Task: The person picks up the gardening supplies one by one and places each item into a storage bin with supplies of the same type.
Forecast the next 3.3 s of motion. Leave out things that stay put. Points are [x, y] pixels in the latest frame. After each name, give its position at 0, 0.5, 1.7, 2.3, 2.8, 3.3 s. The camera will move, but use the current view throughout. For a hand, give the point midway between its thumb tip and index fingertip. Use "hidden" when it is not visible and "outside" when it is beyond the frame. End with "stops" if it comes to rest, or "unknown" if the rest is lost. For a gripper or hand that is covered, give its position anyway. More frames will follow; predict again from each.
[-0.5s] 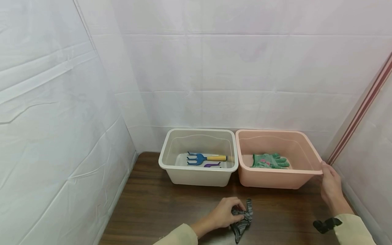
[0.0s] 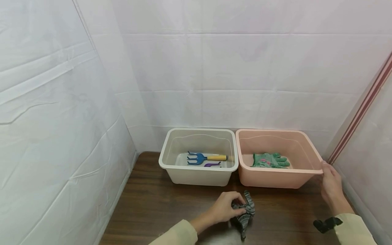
gray and black striped gardening glove: [246, 211] [249, 202] [255, 181] [256, 176] [258, 169] hidden
left hand: [240, 203] [241, 194] [247, 177] [247, 172] [248, 163] unknown

